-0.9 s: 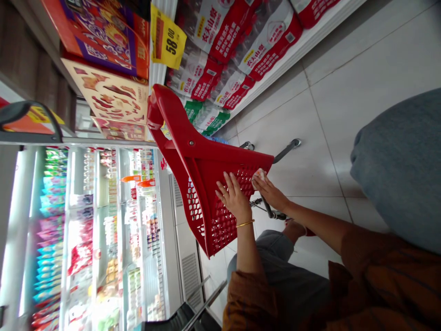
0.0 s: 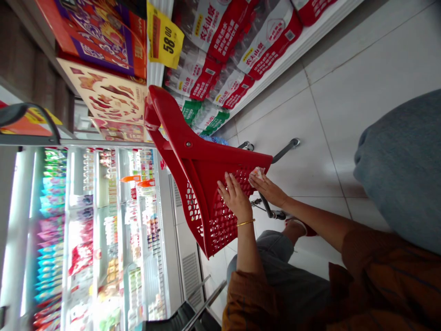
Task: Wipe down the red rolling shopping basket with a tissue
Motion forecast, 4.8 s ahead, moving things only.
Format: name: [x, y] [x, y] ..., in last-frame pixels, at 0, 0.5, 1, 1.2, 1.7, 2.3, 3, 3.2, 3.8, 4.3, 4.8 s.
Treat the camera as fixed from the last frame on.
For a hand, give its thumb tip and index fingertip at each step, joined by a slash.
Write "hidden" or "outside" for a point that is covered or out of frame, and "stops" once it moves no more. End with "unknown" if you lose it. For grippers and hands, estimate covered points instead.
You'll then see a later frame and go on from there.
red rolling shopping basket: [207, 175] [208, 175] [210, 177] [208, 179] [206, 181] [203, 180] [202, 179] [201, 181] [198, 183] [197, 191] [187, 207]
crumpled white tissue: [256, 176] [248, 169] [258, 173] [251, 173] [233, 164] [219, 157] [228, 156] [210, 156] [207, 152] [218, 163] [191, 160]
left hand: [236, 186]/[231, 174] [239, 185]/[234, 173] [238, 186]/[235, 171] [238, 184]/[233, 171] [229, 185]/[220, 171] [217, 185]/[204, 172] [210, 179]/[194, 170] [211, 179]/[195, 170] [210, 182]/[193, 173] [212, 190]/[196, 183] [200, 182]/[184, 170]
right hand: [261, 186]/[248, 181] [250, 184]/[241, 177] [263, 183]/[251, 178] [256, 183]/[245, 178] [236, 179]/[223, 172] [224, 175]/[210, 168] [232, 170]/[217, 163] [216, 174]/[199, 166] [212, 172]/[196, 162] [222, 179]/[206, 175] [203, 181]/[179, 179]

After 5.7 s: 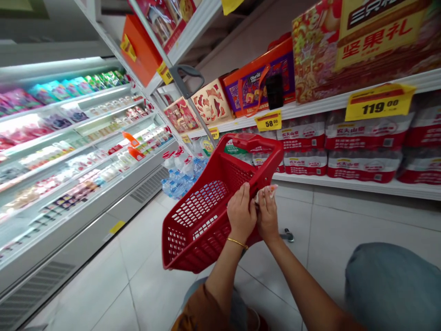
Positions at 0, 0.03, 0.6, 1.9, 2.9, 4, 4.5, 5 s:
red rolling shopping basket: [217, 207] [217, 208] [210, 215] [202, 227] [205, 223] [231, 214] [237, 208] [242, 211]
crumpled white tissue: [266, 192] [266, 193] [259, 187] [257, 189] [262, 191] [265, 197] [262, 218] [266, 209]
left hand: [252, 200]/[249, 183] [252, 200]/[249, 183] [247, 205]/[245, 190] [248, 210]/[247, 194] [251, 206]/[252, 189] [256, 208]/[250, 191] [254, 209]/[249, 192] [259, 211]/[272, 202]
right hand: [259, 206]/[261, 194] [259, 207]/[261, 195] [251, 207]/[247, 195] [255, 204]/[245, 192] [257, 206]/[256, 192] [259, 212]/[261, 197] [262, 228]/[257, 217] [258, 223]/[266, 209]

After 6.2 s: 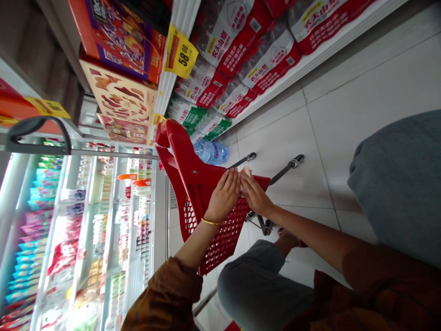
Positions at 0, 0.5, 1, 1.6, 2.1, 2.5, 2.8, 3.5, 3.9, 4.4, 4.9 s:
red rolling shopping basket: [209, 198] [209, 195] [210, 193] [209, 193] [207, 192] [206, 193] [207, 195] [206, 200] [206, 202] [204, 205] [199, 208]
crumpled white tissue: [245, 176] [256, 183] [256, 179] [262, 184] [257, 176] [263, 184] [258, 182] [232, 174] [247, 185] [216, 176] [232, 184]
left hand: [237, 189]/[241, 174] [240, 188]/[244, 176] [244, 189]/[247, 178] [245, 188]/[247, 177] [252, 187]/[253, 177] [251, 187]/[252, 178] [250, 187]/[251, 178] [225, 184]/[227, 171] [223, 184]/[226, 172] [211, 185]/[214, 170] [201, 189]/[202, 172]
right hand: [245, 191]/[242, 179] [257, 191]/[252, 182] [254, 192]/[252, 180] [263, 193]/[259, 182] [255, 190]/[254, 177] [264, 190]/[260, 180] [259, 190]/[255, 179] [235, 188]/[229, 175] [249, 187]/[244, 176] [220, 184]/[212, 169] [234, 184]/[225, 173]

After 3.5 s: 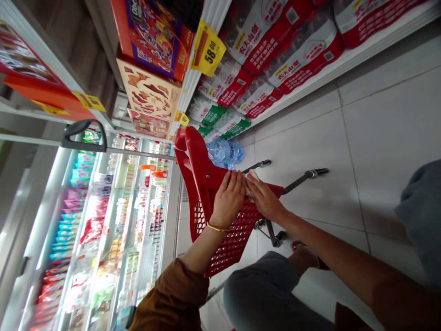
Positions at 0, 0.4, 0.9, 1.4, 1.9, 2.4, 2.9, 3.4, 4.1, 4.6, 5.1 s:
red rolling shopping basket: [220, 204] [220, 206] [218, 209] [213, 213] [205, 218] [194, 236] [183, 252] [186, 260] [189, 257] [183, 259] [178, 261]
crumpled white tissue: [250, 179] [264, 192] [233, 180] [249, 190] [205, 181] [225, 188] [208, 180] [188, 182] [191, 201] [193, 222] [188, 238]
left hand: [242, 190]/[245, 176] [240, 189]/[243, 177] [228, 189]/[232, 174] [217, 192]/[220, 175] [206, 194]/[188, 177] [204, 194]/[188, 180] [202, 207]/[196, 188] [206, 210]/[194, 197] [208, 223]/[196, 211] [208, 239]/[192, 224] [206, 246]/[192, 233]
right hand: [252, 194]/[247, 180] [266, 195]/[262, 182] [237, 189]/[229, 173] [251, 190]/[243, 178] [210, 184]/[201, 166] [230, 190]/[219, 179] [219, 198]/[199, 191] [202, 193]/[179, 189] [197, 213]/[189, 204] [202, 231]/[187, 222] [201, 248]/[188, 245]

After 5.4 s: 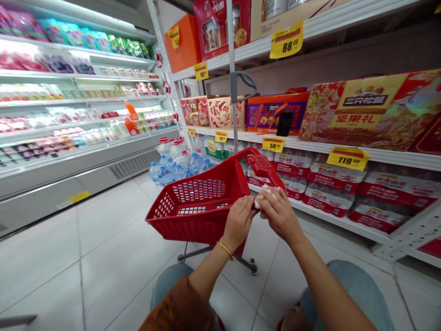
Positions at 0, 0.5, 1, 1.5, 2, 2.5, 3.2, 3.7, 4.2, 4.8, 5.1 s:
red rolling shopping basket: [207, 204] [204, 205] [205, 205] [204, 205] [205, 205] [207, 202] [209, 200] [210, 203] [213, 202] [215, 200] [216, 199]
crumpled white tissue: [263, 196] [277, 192] [268, 197] [273, 198] [270, 199] [269, 203] [276, 199] [265, 210] [257, 213] [264, 199] [252, 209]
left hand: [254, 212]/[256, 198] [252, 211]/[256, 198] [251, 213]/[256, 201] [251, 212]/[256, 201] [249, 213]/[254, 203] [247, 214]/[253, 204] [242, 215]/[247, 208] [254, 224]/[254, 209] [251, 227]/[251, 216] [248, 223]/[246, 215] [242, 225]/[245, 216]
right hand: [267, 207]/[257, 199] [276, 202]/[269, 193] [264, 213]/[255, 204] [276, 206]/[267, 197] [265, 215]/[256, 207] [269, 211]/[261, 202] [281, 200]/[271, 196] [267, 214]/[260, 206] [258, 223]/[251, 212] [265, 207]/[258, 199] [251, 225]/[244, 213]

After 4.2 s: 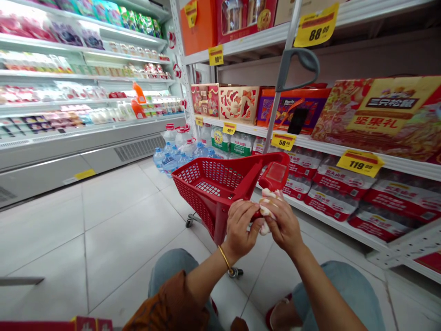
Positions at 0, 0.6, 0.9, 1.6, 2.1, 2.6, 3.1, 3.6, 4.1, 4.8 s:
red rolling shopping basket: [222, 191] [224, 189] [225, 189] [227, 187] [226, 186] [224, 186] [222, 185] [216, 186] [213, 184] [210, 185]
crumpled white tissue: [267, 207] [275, 193] [262, 202] [275, 190] [256, 203] [261, 193] [256, 191] [242, 188] [238, 188] [251, 191]
left hand: [260, 220]/[260, 208] [256, 215]/[255, 207] [250, 217]/[254, 208] [250, 217]/[253, 211] [245, 218]/[247, 213] [237, 215]/[236, 214] [218, 213]/[219, 215] [234, 207]/[232, 192] [233, 207]/[232, 194] [221, 211]/[223, 200]
right hand: [267, 216]/[261, 205] [274, 201]/[268, 193] [259, 218]/[254, 205] [274, 198]/[268, 190] [254, 220]/[247, 209] [261, 202]/[255, 194] [255, 197]/[250, 189] [239, 203]/[234, 192] [240, 199]/[232, 191] [252, 194]/[246, 185]

